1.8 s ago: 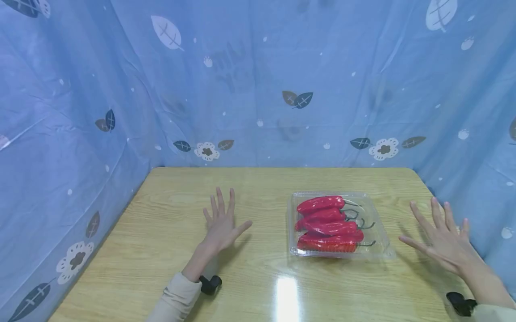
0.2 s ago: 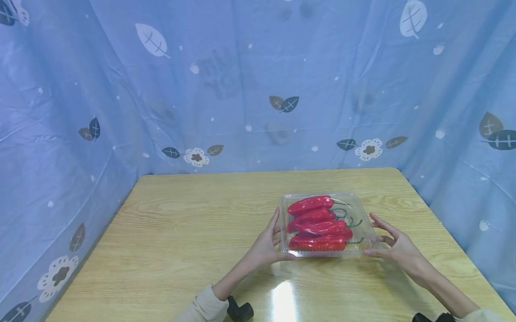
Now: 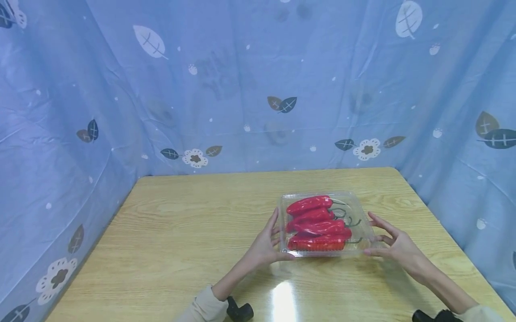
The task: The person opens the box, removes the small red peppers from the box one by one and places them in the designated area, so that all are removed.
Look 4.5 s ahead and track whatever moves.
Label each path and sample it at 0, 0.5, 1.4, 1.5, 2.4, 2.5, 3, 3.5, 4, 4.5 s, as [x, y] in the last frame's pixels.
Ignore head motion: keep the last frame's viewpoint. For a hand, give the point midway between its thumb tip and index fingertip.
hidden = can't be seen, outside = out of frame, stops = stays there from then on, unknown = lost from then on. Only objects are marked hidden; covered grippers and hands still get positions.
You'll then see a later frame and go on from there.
right hand: [370, 231] [369, 233] [370, 233] [370, 233] [369, 232] [370, 232] [371, 230] [368, 227] [371, 229] [371, 245]

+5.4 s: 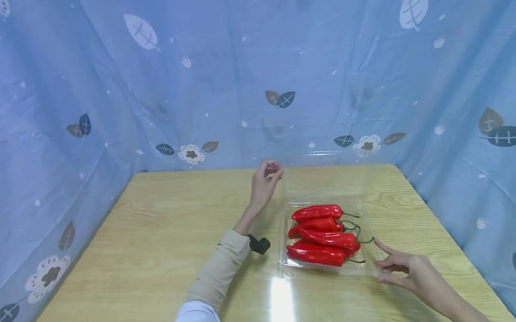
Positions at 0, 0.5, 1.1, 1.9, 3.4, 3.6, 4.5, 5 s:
red pepper: [330, 238] [330, 238] [330, 238] [330, 238] [347, 239] [344, 237] [266, 236] [255, 221]
left hand: [285, 170] [287, 176] [285, 182] [290, 216] [370, 245] [369, 242] [299, 227] [272, 201]

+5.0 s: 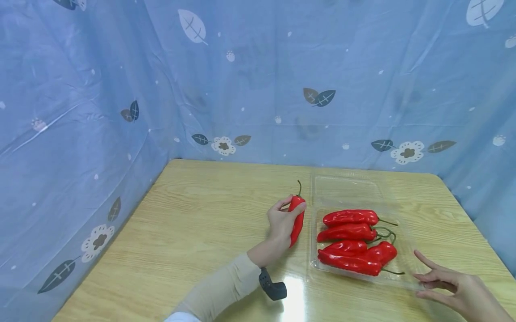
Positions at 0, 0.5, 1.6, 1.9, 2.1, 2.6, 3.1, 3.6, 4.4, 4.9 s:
red pepper: [296, 219] [299, 191] stops
left hand: [302, 200] [304, 179] [297, 177] [294, 173] [296, 168] [322, 188] [348, 236] [370, 229] [375, 223] [375, 228]

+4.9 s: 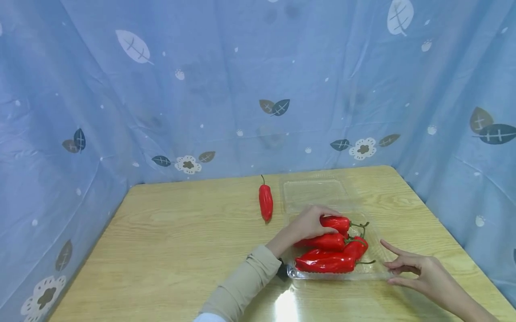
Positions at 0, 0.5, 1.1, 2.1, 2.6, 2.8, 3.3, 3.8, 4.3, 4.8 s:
red pepper: [328, 224] [326, 216] [289, 223] [245, 203] [245, 194] [247, 196] [248, 199] [253, 200] stops
left hand: [343, 226] [345, 217] [306, 221] [249, 192] [247, 184] [249, 187] [249, 188] [245, 183] [258, 186] [306, 229]

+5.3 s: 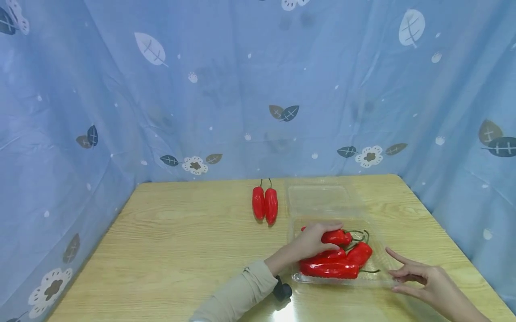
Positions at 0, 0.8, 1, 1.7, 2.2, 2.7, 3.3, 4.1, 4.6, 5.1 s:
red pepper: [328, 238] [327, 229] [327, 231] [282, 229] [250, 226] [235, 199] [240, 202] [245, 203] stops
left hand: [345, 239] [343, 225] [345, 231] [299, 224] [256, 209] [237, 186] [240, 190] [303, 211] [355, 251] [357, 270]

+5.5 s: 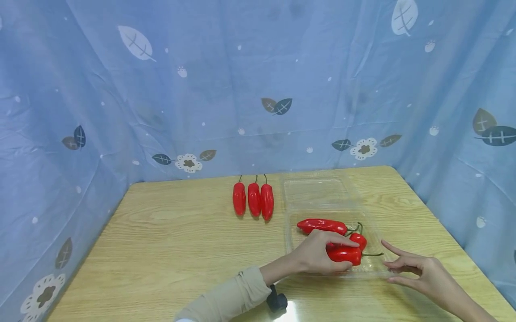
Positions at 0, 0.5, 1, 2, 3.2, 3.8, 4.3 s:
red pepper: [335, 256] [331, 254] [303, 251] [224, 200] [222, 199] [227, 197] [227, 197]
left hand: [359, 258] [353, 251] [318, 237] [226, 185] [221, 187] [221, 182] [261, 195]

